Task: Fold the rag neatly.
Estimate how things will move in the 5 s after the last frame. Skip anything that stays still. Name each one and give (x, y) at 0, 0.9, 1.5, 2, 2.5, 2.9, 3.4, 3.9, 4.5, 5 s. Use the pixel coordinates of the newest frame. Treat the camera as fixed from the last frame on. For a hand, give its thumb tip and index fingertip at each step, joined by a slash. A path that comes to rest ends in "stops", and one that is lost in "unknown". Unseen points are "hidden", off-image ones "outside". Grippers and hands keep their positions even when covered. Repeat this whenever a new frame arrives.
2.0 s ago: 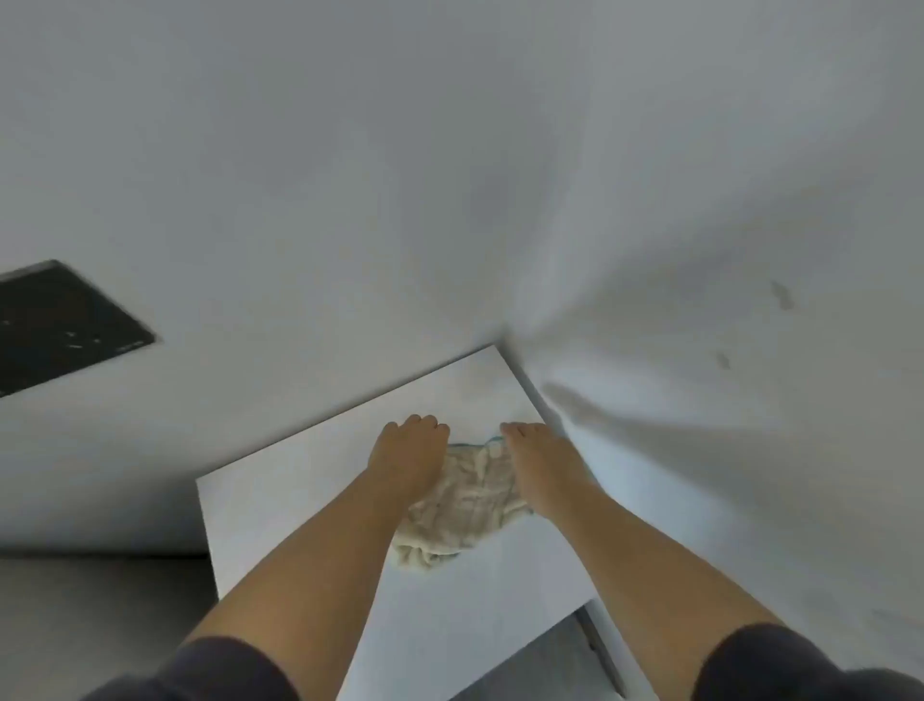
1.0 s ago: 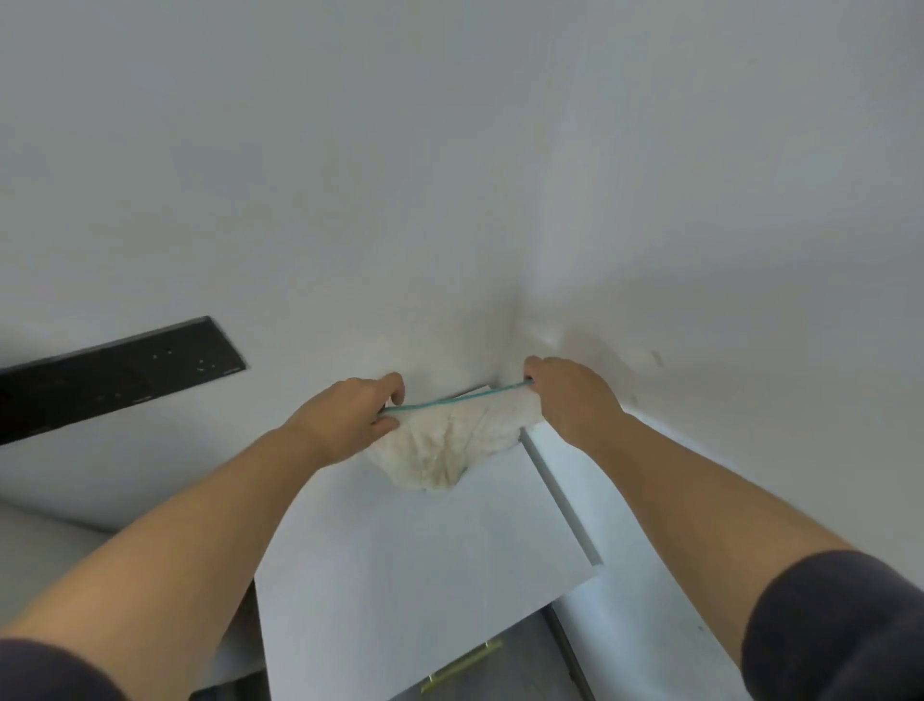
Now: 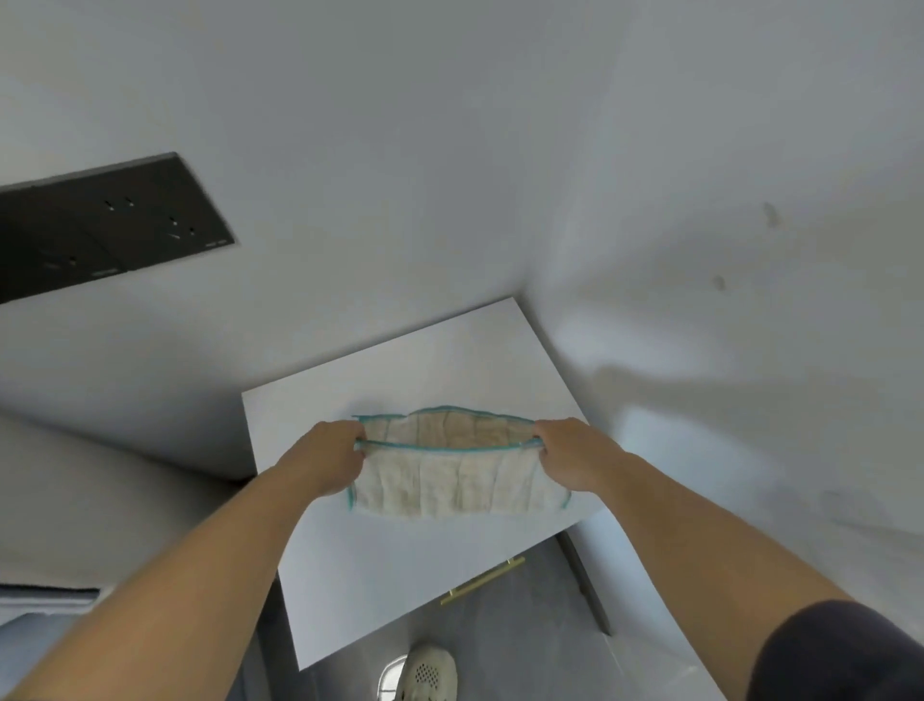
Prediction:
cream rag with teal edging: (455, 465) (425, 467) (435, 441) (504, 445) (509, 453) (492, 440) (489, 431) (474, 401) (476, 375) (677, 255)
left hand: (358, 445)/(364, 443) (366, 493)/(351, 499) (356, 433)/(348, 442) (489, 464)/(464, 472) (464, 454)/(445, 440) (462, 409)/(452, 409) (455, 429)/(447, 402) (427, 375)/(433, 368) (433, 343)/(436, 341) (560, 171)/(559, 171)
right hand: (548, 444)/(537, 447) (418, 408)/(396, 389) (414, 376)/(401, 373) (519, 384)/(500, 394) (544, 420)/(519, 403) (520, 422)/(521, 416) (506, 388)/(480, 368) (500, 379)/(501, 376) (492, 357)/(487, 348) (802, 164)/(787, 139)

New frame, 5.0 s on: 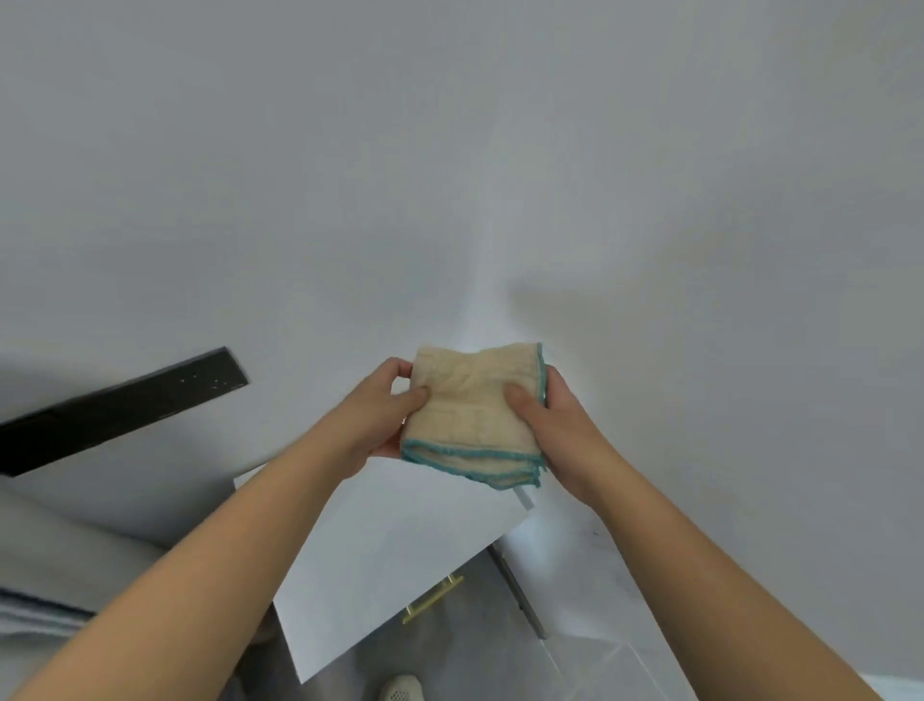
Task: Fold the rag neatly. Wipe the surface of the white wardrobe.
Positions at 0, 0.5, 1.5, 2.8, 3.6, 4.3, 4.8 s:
cream rag with teal edging: (474, 413) outside hidden hidden hidden hidden hidden
left hand: (428, 385)/(431, 378) outside unknown

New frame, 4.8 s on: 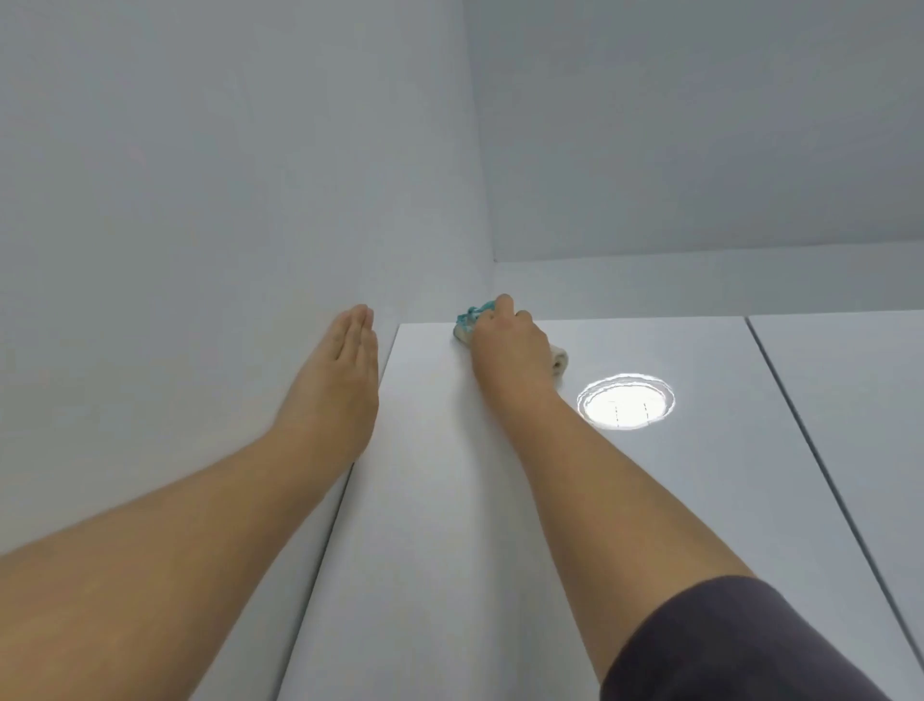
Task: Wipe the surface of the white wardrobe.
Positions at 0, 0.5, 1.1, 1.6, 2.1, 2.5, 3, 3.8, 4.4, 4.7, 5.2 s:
cream rag with teal edging: (475, 324) (405, 324) (401, 354) (431, 359) (549, 335) (639, 337) (733, 345) (433, 366) (401, 394) (411, 430) (466, 409)
left hand: (369, 383)/(382, 323) (369, 386)/(379, 321) (371, 381)/(381, 318) (369, 386)/(375, 322) (367, 389)/(376, 324) (365, 389)/(378, 327) (369, 400)/(380, 335) (370, 429)/(378, 344) (374, 434)/(380, 343) (369, 413)/(388, 349) (424, 341)/(408, 349)
right hand: (506, 330)/(495, 314) (430, 323)/(419, 318) (414, 358)/(382, 349) (452, 370)/(442, 361) (581, 349)/(575, 335) (666, 366)/(674, 349) (738, 366)/(771, 360) (437, 382)/(435, 363) (418, 406)/(397, 393) (439, 442)/(413, 429) (510, 435)/(475, 410)

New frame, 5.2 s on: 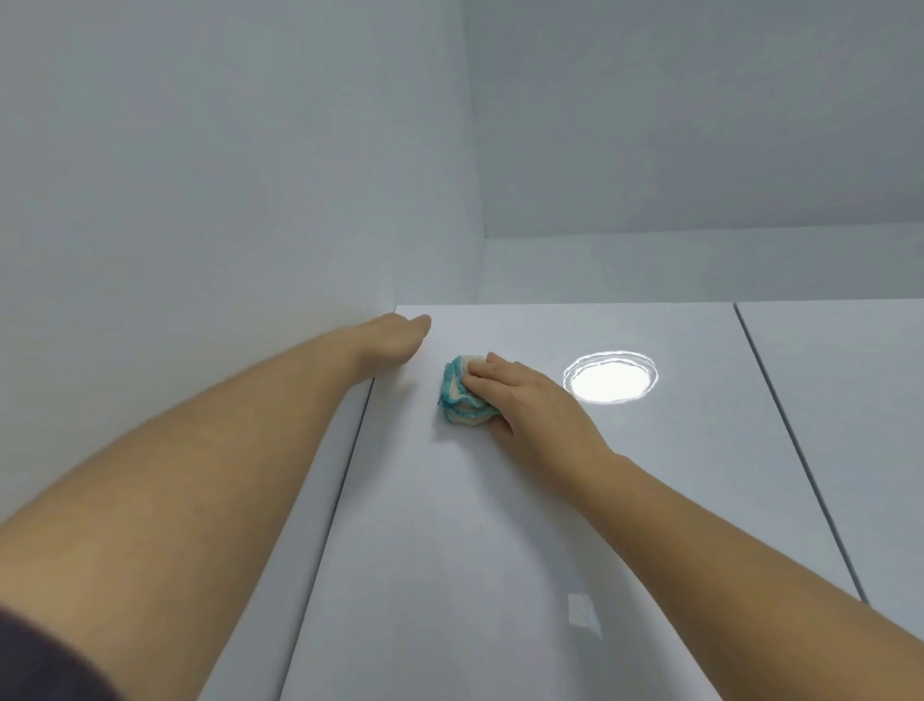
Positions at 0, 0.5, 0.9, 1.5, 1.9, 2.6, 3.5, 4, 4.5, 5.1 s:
cream rag with teal edging: (465, 392) (393, 421) (490, 413) (684, 384) (710, 397) (393, 428) (727, 455) (654, 494) (386, 513) (477, 573)
left hand: (423, 324)/(406, 331) (432, 290)/(394, 322) (435, 298)/(415, 324) (445, 322)/(416, 336) (447, 325)/(414, 331) (441, 321)/(421, 340) (471, 409)/(438, 384) (471, 442)/(437, 357) (460, 433)/(435, 351) (454, 470)/(434, 353)
right hand: (507, 417)/(474, 393) (426, 433)/(397, 421) (523, 431)/(492, 407) (720, 424)/(693, 378) (729, 428)/(719, 388) (423, 472)/(409, 449) (758, 496)/(738, 448) (663, 537)/(660, 490) (419, 558)/(406, 533) (526, 601)/(495, 574)

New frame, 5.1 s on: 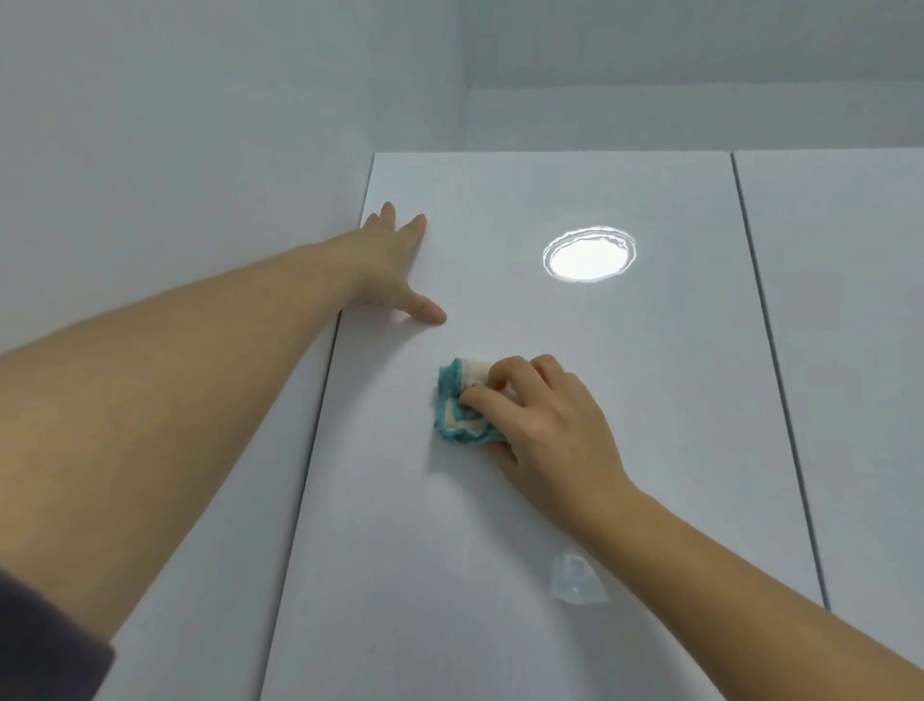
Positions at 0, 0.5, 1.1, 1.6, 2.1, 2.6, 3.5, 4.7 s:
cream rag with teal edging: (466, 400) (750, 388) (488, 410) (358, 410) (316, 444) (401, 447) (520, 555) (677, 464)
left hand: (443, 318)/(419, 205) (446, 327)/(423, 229) (447, 332)/(422, 231) (447, 326)/(420, 227) (441, 336)/(420, 229) (440, 349)/(420, 234) (439, 348)/(432, 244) (470, 380)/(448, 286)
right hand: (508, 420)/(482, 400) (777, 430)/(766, 386) (501, 447)/(501, 413) (400, 445)/(384, 419) (365, 468)/(341, 450) (445, 446)/(407, 436) (559, 527)/(524, 532) (703, 473)/(679, 448)

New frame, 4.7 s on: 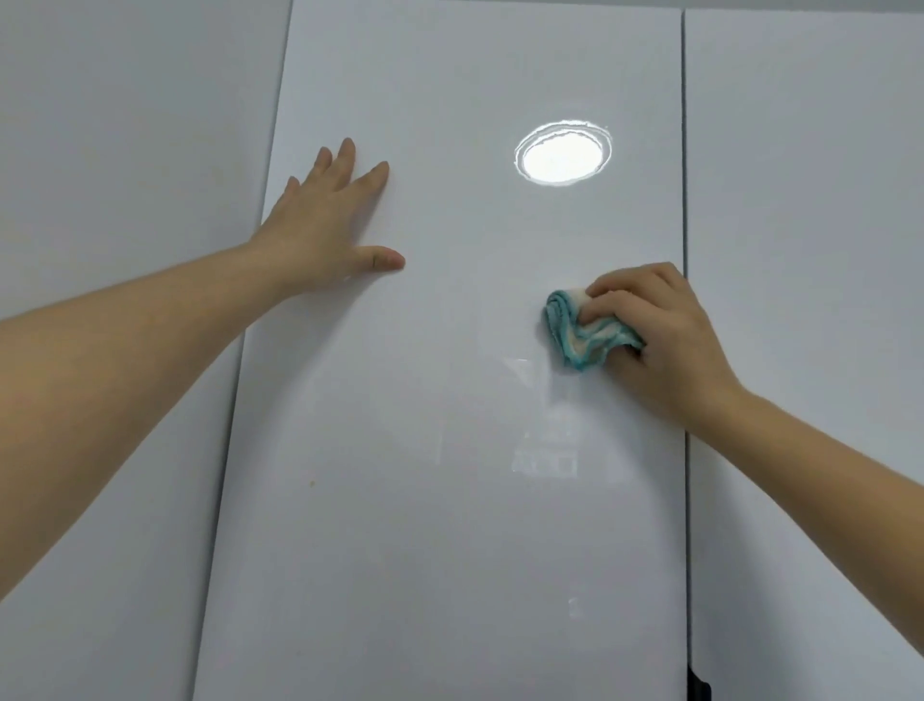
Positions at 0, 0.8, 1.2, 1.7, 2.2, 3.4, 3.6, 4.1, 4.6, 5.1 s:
cream rag with teal edging: (585, 330) (622, 395) (570, 467) (319, 434) (232, 510) (637, 543) (568, 564) (298, 542) (221, 648) (460, 661)
left hand: (401, 254)/(378, 156) (398, 255)/(377, 167) (390, 259)/(377, 170) (376, 262)/(370, 178) (374, 265)/(367, 181) (355, 349)/(315, 275) (356, 347)/(309, 270) (353, 349)/(281, 265) (351, 349)/(284, 268) (342, 357)/(284, 286)
right hand: (607, 337)/(587, 314) (641, 404)/(622, 379) (587, 486)/(571, 448) (357, 438)/(338, 417) (283, 490)/(254, 486) (659, 592)/(645, 529) (588, 616)/(578, 547) (325, 560)/(313, 518) (255, 632)/(237, 629) (476, 646)/(460, 630)

